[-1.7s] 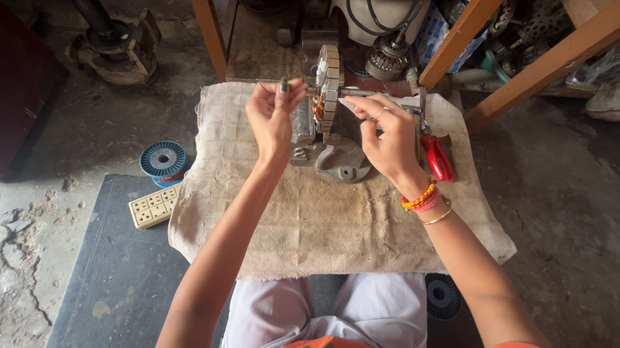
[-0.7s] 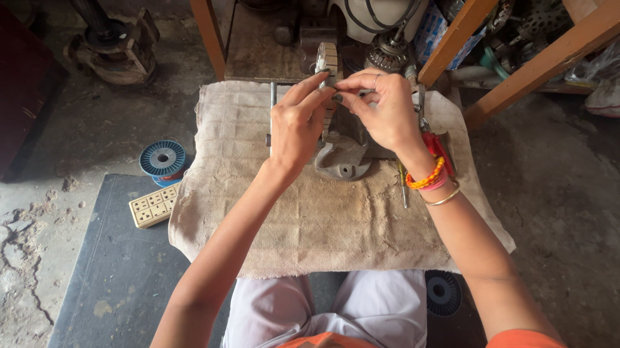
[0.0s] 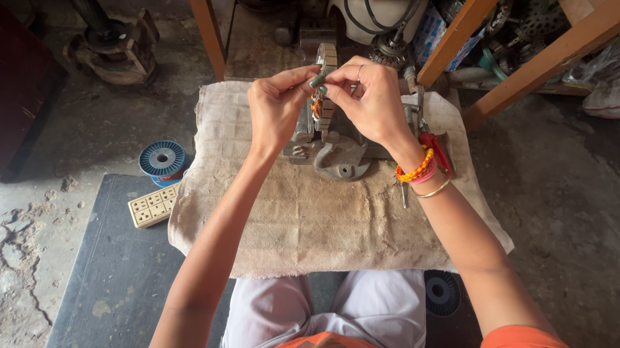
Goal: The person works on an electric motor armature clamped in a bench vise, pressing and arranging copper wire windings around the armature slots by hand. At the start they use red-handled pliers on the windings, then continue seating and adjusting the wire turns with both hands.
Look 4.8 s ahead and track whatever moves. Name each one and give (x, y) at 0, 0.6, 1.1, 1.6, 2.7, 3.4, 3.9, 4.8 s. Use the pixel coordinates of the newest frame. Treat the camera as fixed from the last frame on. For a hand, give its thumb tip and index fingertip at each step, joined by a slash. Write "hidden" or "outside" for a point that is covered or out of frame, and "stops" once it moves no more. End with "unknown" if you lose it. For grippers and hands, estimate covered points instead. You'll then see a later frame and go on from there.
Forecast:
thin copper wire: (324, 87) (346, 87) (331, 73) (341, 68) (342, 89) (347, 131) (318, 116) (322, 99)
left hand: (317, 82)/(317, 71) (315, 95)/(314, 80) (315, 95)/(317, 75) (316, 95)/(320, 83) (307, 97)/(312, 85) (335, 141)/(341, 133) (302, 102)/(304, 107) (310, 95)/(315, 88)
right hand: (330, 89)/(327, 82) (379, 90)/(375, 91) (346, 65)/(330, 65) (370, 74)/(354, 66) (393, 97)/(372, 87) (372, 136)/(353, 124) (364, 122)/(344, 106) (325, 121)/(321, 97)

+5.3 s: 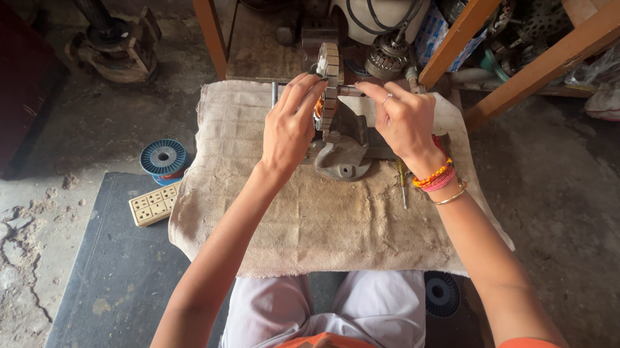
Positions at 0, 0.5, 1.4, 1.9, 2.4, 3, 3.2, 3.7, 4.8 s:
thin copper wire: (339, 86) (340, 110) (329, 115) (316, 97) (347, 90) (368, 135) (359, 150) (354, 118) (342, 140)
left hand: (306, 105)/(323, 80) (306, 118)/(322, 96) (310, 110)/(314, 115) (298, 88)/(302, 91) (309, 92)/(315, 82) (343, 145)/(356, 129) (340, 140)/(337, 136) (323, 111)/(325, 119) (342, 151)/(344, 147)
right hand: (377, 95)/(359, 84) (385, 123)/(367, 120) (371, 126)/(345, 104) (377, 113)/(353, 104) (402, 91)/(415, 93) (393, 145)/(396, 157) (406, 139)/(406, 151) (416, 100)/(422, 109) (366, 129)/(340, 120)

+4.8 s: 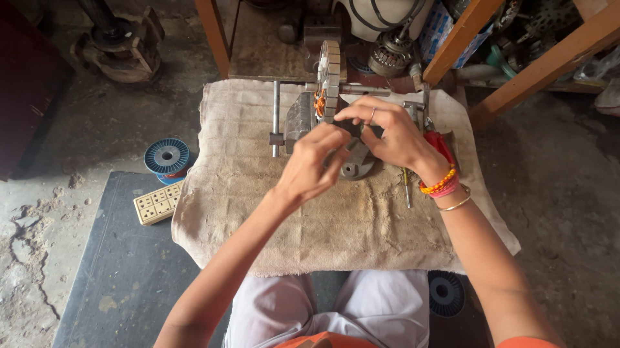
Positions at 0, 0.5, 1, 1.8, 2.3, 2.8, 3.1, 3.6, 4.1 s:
thin copper wire: (345, 138) (317, 112) (338, 91) (358, 92) (359, 108) (357, 147) (341, 147) (336, 117) (311, 94)
left hand: (344, 149)/(347, 145) (300, 93)/(308, 108) (297, 77)/(300, 87) (313, 94)/(318, 86) (301, 104)/(302, 84) (350, 159)/(358, 146) (323, 149)/(333, 143) (304, 120)/(305, 120) (293, 96)/(294, 98)
right hand: (369, 127)/(342, 118) (370, 114)/(347, 103) (373, 95)/(365, 101) (408, 84)/(399, 86) (418, 107)/(416, 122) (407, 140)/(386, 158) (363, 124)/(337, 116) (372, 113)/(348, 102) (360, 105)/(345, 76)

